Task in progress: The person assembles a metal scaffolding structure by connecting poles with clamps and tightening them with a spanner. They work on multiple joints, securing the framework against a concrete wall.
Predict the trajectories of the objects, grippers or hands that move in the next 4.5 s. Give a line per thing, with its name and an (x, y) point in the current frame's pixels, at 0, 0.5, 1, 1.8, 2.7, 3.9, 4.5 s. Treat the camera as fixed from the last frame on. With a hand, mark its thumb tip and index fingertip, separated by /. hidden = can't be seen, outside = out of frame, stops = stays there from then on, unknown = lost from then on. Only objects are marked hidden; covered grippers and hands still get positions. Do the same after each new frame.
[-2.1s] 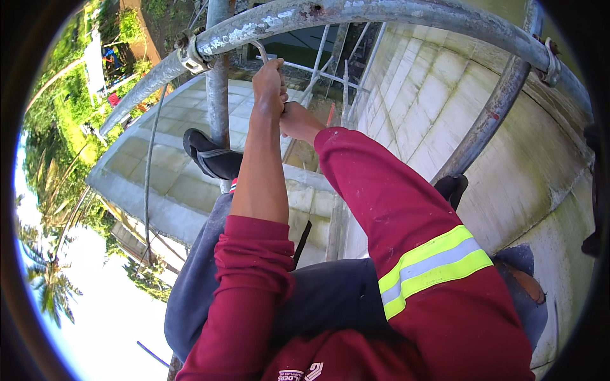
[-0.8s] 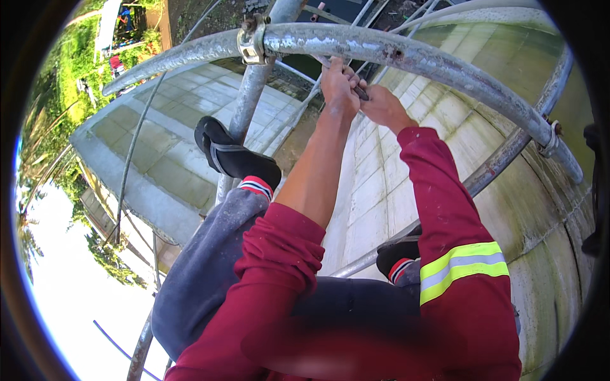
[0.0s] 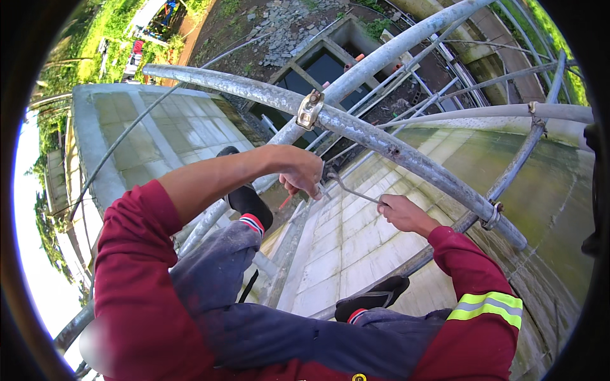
metal ring spanner: (360, 195) (351, 208) (387, 212) hidden hidden (499, 229) (464, 211)
left hand: (323, 190)/(298, 182) (315, 91)/(311, 78) (310, 90)/(305, 83) (306, 89)/(296, 88) (286, 75)/(275, 82) (308, 93)/(304, 86) (308, 92)/(308, 87)
right hand: (376, 206)/(378, 207) (377, 221)/(378, 216) (397, 224)/(403, 226) (468, 212)/(462, 211) (463, 196)/(453, 188) (501, 238)/(494, 246) (457, 209)/(447, 213)

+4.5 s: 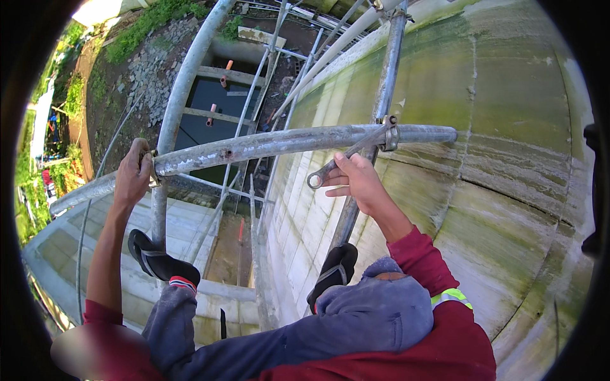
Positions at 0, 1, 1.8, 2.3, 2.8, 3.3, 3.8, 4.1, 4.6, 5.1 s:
metal ring spanner: (351, 152) (358, 148) (400, 89) (411, 144) (406, 164) (343, 128) (336, 102) (428, 163) (412, 159) (407, 163)
left hand: (146, 156)/(145, 151) (335, 170)/(325, 172) (320, 134)/(293, 133) (317, 130)/(291, 135) (316, 129)/(289, 131) (238, 129)/(225, 148) (230, 129)/(218, 146) (231, 128)/(218, 143) (235, 126)/(221, 142) (236, 126)/(223, 143)
right hand: (340, 156)/(335, 166) (341, 160)/(338, 163) (401, 54)/(400, 60) (433, 153)/(431, 152) (420, 186)/(418, 194) (302, 125)/(296, 131) (284, 68)/(276, 67) (394, 169)/(387, 165) (426, 183)/(425, 165) (411, 194)/(418, 180)

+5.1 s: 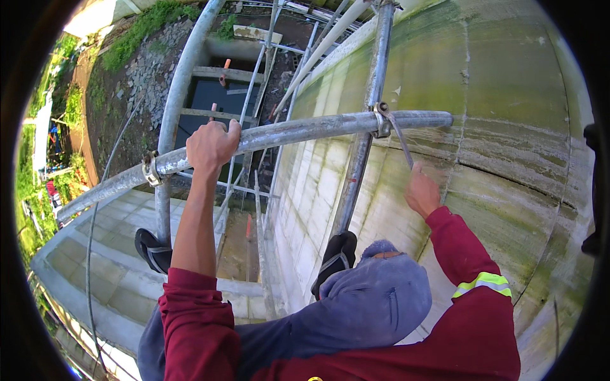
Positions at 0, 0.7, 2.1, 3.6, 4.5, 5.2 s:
metal ring spanner: (405, 150) (398, 157) (396, 141) (203, 108) (192, 111) (185, 118)
left hand: (233, 122)/(222, 139) (231, 122)/(218, 138) (164, 145)/(163, 130) (158, 149)/(148, 144) (158, 156)/(151, 150) (155, 157)/(148, 138)
right hand: (411, 181)/(418, 166) (397, 177)/(399, 187) (357, 145)/(355, 162) (223, 121)/(226, 112) (219, 128)/(220, 120) (208, 130)/(218, 124)

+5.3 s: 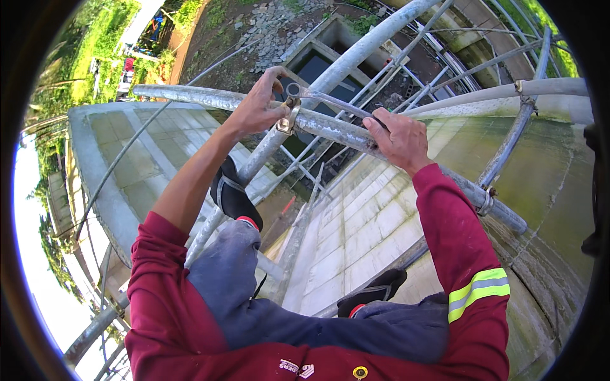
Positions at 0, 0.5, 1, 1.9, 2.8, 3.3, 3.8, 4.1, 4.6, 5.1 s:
metal ring spanner: (344, 106) (333, 68) (347, 126) (246, 126) (252, 78) (338, 100) (328, 159) (352, 107) (347, 63) (351, 125)
left hand: (291, 109)/(288, 78) (294, 108)/(296, 91) (293, 104)/(302, 91) (234, 144)/(233, 138) (247, 33)/(244, 42) (388, 115)/(375, 107) (339, 176)/(329, 160) (383, 115)/(372, 103) (318, 96)/(324, 83) (246, 125)/(261, 84)
right hand: (369, 121)/(378, 120) (352, 59)/(367, 51) (390, 159)/(373, 142) (305, 154)/(297, 148) (326, 146)/(339, 128) (398, 98)/(394, 102) (348, 189)/(349, 195) (395, 119)/(403, 114) (370, 47)/(371, 42) (372, 154)/(388, 155)

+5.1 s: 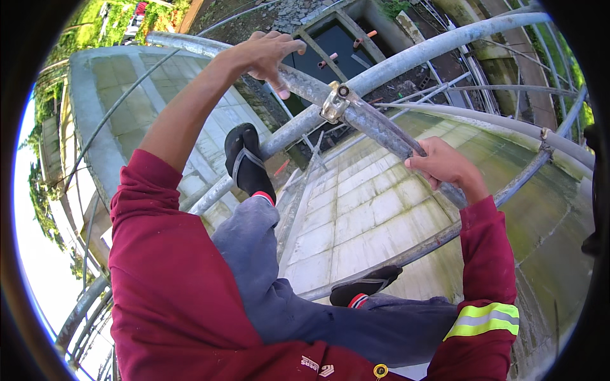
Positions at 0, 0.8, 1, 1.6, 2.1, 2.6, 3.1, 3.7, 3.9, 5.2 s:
metal ring spanner: (391, 127) (380, 131) (399, 100) (405, 110) (324, 144) (401, 115) (404, 87) (358, 149) (403, 140) (364, 147)
left hand: (275, 96)/(298, 55) (245, 77)/(256, 69) (249, 75)/(259, 66) (248, 76)/(257, 68) (251, 76)/(261, 68) (248, 77)/(258, 68) (250, 74)/(261, 66) (253, 76)/(264, 67) (250, 75)/(259, 67) (255, 74)/(264, 66)
right hand: (405, 162)/(419, 167) (386, 142)/(410, 177) (418, 102)/(458, 116) (418, 117)/(449, 140) (327, 152)/(307, 180) (420, 119)/(450, 149) (417, 80)/(454, 88) (365, 160)/(358, 191) (404, 157)/(406, 191) (367, 156)/(366, 191)

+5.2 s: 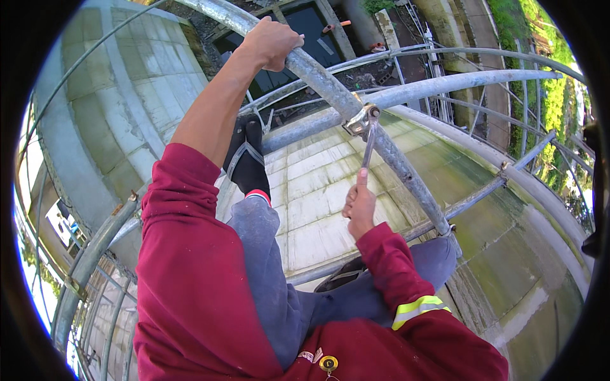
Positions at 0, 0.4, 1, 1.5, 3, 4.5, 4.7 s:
metal ring spanner: (367, 157) (401, 151) (413, 107) (408, 123) (396, 147) (405, 139) (388, 150)
right hand: (369, 167)/(361, 196) (412, 167)/(421, 196) (429, 111)/(456, 117) (419, 134)/(441, 153) (403, 157)/(411, 180) (416, 150)/(432, 175) (399, 163)/(406, 193)

